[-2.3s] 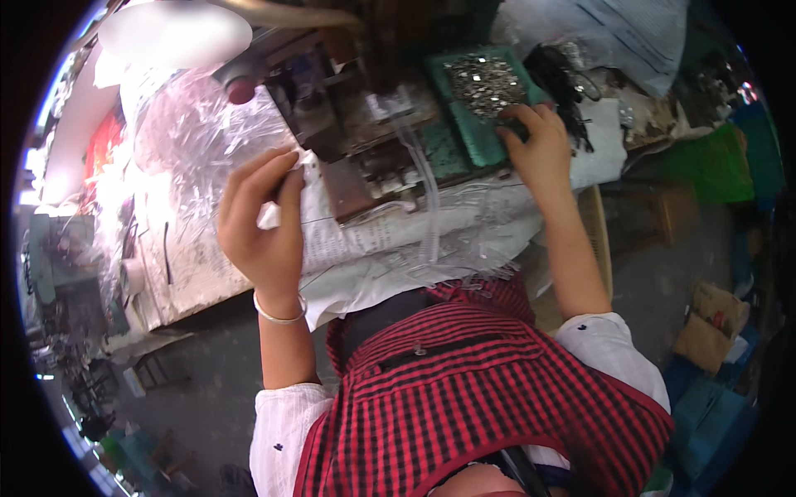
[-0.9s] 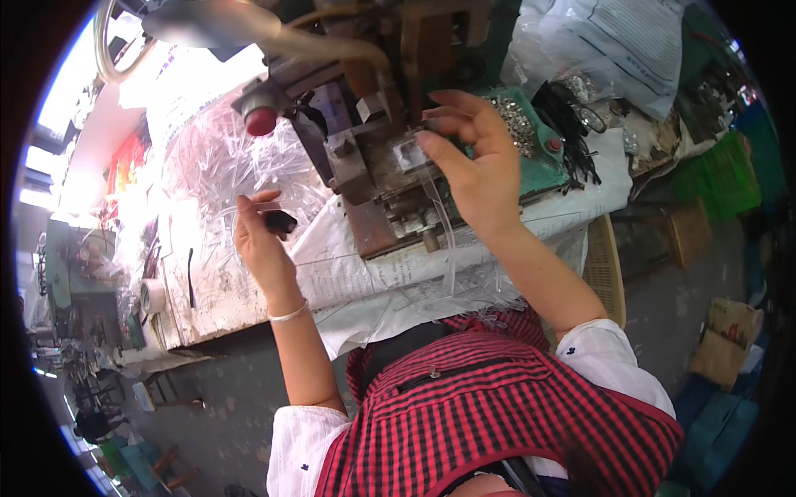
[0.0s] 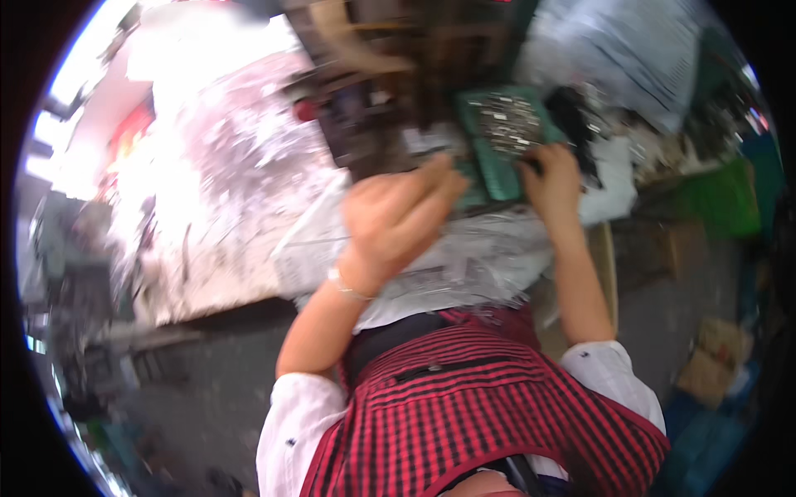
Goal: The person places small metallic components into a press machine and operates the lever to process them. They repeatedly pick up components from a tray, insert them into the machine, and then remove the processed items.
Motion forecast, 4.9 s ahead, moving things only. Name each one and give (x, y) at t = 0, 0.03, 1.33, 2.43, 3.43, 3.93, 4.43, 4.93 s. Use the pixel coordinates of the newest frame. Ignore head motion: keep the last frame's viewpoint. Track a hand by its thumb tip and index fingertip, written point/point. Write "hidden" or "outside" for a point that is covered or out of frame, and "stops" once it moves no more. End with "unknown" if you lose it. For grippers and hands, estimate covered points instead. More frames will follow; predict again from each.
clear plastic eyeglass temple: hidden hidden hidden hidden hidden hidden (310, 218) (229, 126)
left hand: (444, 191)/(448, 178) (449, 194)/(454, 178) (258, 165)/(259, 164) (443, 190)/(441, 192) (260, 215)/(265, 209) (256, 194)/(265, 200) (341, 182)/(317, 171) (253, 109)/(240, 102)
right hand: (513, 164)/(518, 156) (509, 163)/(515, 156) (460, 126)/(458, 111) (507, 168)/(509, 161) (528, 153)/(526, 144) (429, 129)/(444, 95) (420, 122)/(429, 95) (409, 135)/(437, 86)

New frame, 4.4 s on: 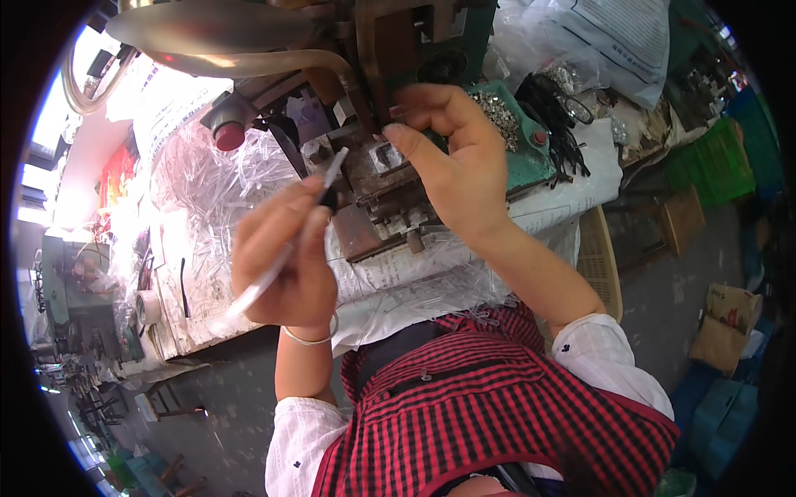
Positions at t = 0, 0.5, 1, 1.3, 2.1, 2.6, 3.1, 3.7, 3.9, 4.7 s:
black smartphone: (300, 128) (300, 128) (300, 128) (300, 128) (300, 128) (300, 128) (300, 128) (300, 128) (300, 128) (289, 159)
clear plastic eyeglass temple: (289, 246) (203, 167) (430, 226) (424, 225) (430, 216) (430, 216) hidden hidden hidden hidden
clear plastic eyeglass temple: hidden hidden hidden hidden hidden hidden (317, 237) (425, 224) stops
left hand: (319, 205)/(292, 198) (225, 146)/(212, 140) (430, 194)/(427, 197) (421, 196)/(420, 193) (280, 204)/(265, 194) (245, 164)/(241, 163) (346, 229)/(332, 221) (440, 216)/(434, 210) (387, 234)/(380, 222) (321, 206)/(303, 179)
right hand: (394, 133)/(400, 105) (385, 147)/(408, 95) (532, 108)/(542, 80) (487, 165)/(493, 159) (500, 135)/(501, 124) (466, 141)/(460, 125) (398, 151)/(410, 88) (505, 162)/(507, 152) (493, 153)/(500, 148) (505, 155)/(507, 138)

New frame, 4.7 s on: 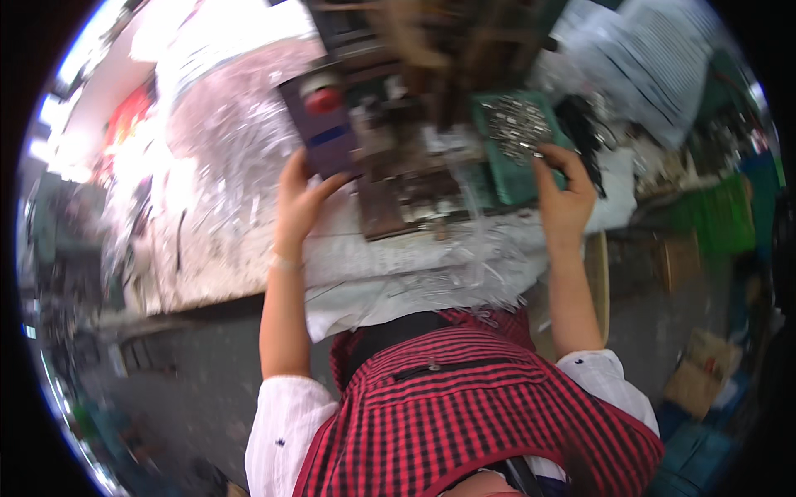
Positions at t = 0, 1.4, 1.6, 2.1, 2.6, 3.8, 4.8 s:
black smartphone: (321, 124) (487, 425) (494, 427) (351, 389) (351, 108) (339, 107) (339, 107)
left hand: (344, 179)/(330, 148) (480, 396)/(466, 372) (473, 401)/(462, 377) (396, 361)/(384, 340) (368, 154)/(350, 121) (486, 186)/(473, 193) (226, 152)/(219, 139)
right hand: (538, 164)/(543, 148) (538, 170)/(537, 156) (522, 169)/(529, 165) (542, 160)/(541, 153) (534, 152)/(535, 145) (557, 133)/(556, 127) (552, 146)/(551, 136)

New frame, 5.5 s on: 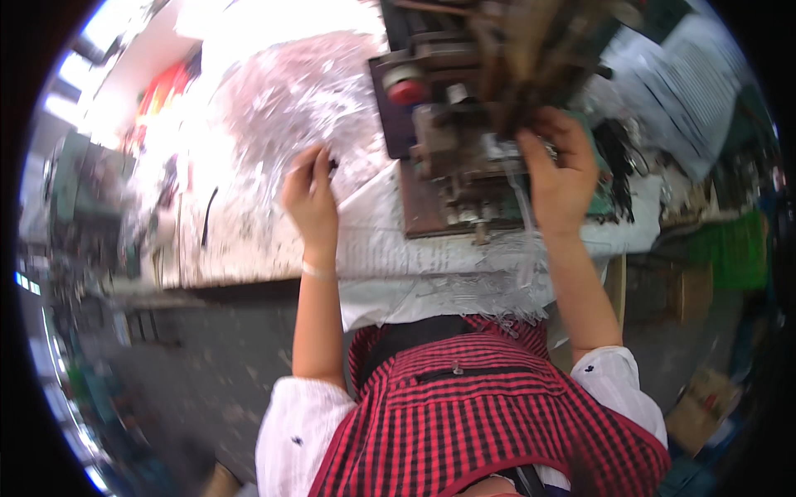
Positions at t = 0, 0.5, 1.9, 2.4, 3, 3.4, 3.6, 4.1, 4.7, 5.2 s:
clear plastic eyeglass temple: hidden (418, 187) (524, 218) (524, 218) hidden hidden hidden hidden hidden hidden
clear plastic eyeglass temple: hidden hidden hidden hidden (365, 75) (523, 217) (525, 221) (529, 213) stops
left hand: (322, 155)/(323, 149) (456, 175)/(444, 166) (281, 171)/(287, 168) (278, 182)/(274, 184) (386, 72)/(372, 56) (521, 197)/(528, 194) (516, 194)/(527, 194) (391, 175)/(361, 146) (403, 152)/(388, 127) (397, 155)/(384, 129)
right hand: (517, 135)/(532, 110) (517, 176)/(533, 108) (573, 161)/(575, 160) (575, 169)/(571, 157) (504, 135)/(534, 86) (569, 185)/(558, 167) (595, 167)/(591, 155) (572, 182)/(579, 179) (574, 165)/(574, 158) (516, 136)/(537, 107)

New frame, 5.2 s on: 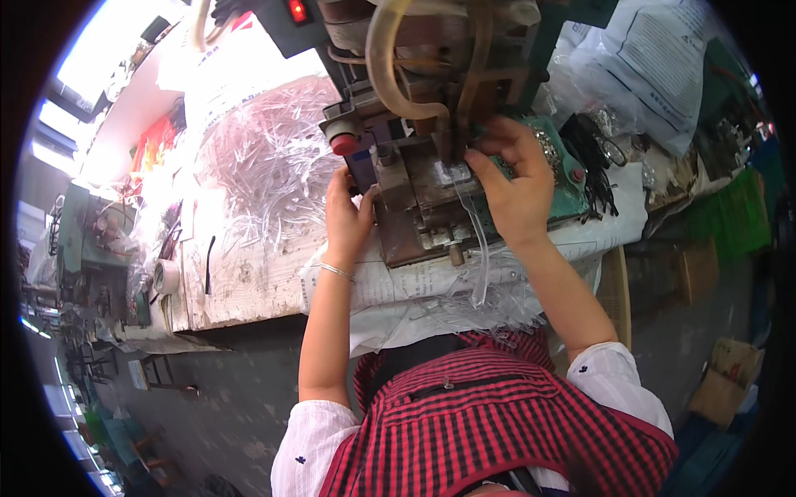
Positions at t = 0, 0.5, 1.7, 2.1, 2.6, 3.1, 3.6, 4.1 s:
black smartphone: (359, 155) (361, 141) (365, 144) (357, 136) (359, 153) (361, 146) stops
right hand: (467, 157)/(484, 124) (467, 199)/(473, 124) (549, 181)/(552, 178) (551, 197)/(561, 178) (556, 196)/(557, 186) (551, 189)/(552, 177) (551, 182)/(552, 171) (548, 176)/(549, 165)

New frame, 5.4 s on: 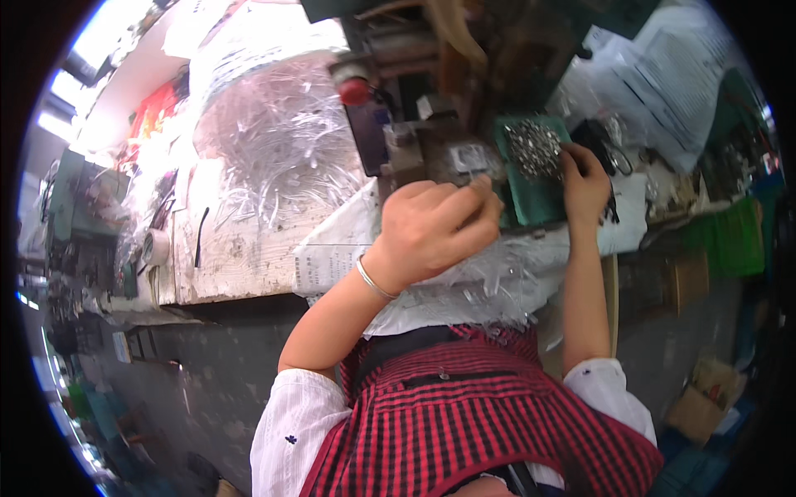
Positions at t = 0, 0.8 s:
clear plastic eyeglass temple: (489, 230) (524, 209)
left hand: (485, 209)/(489, 208) (222, 203)/(216, 204)
right hand: (566, 151)/(566, 142) (560, 172)/(559, 163)

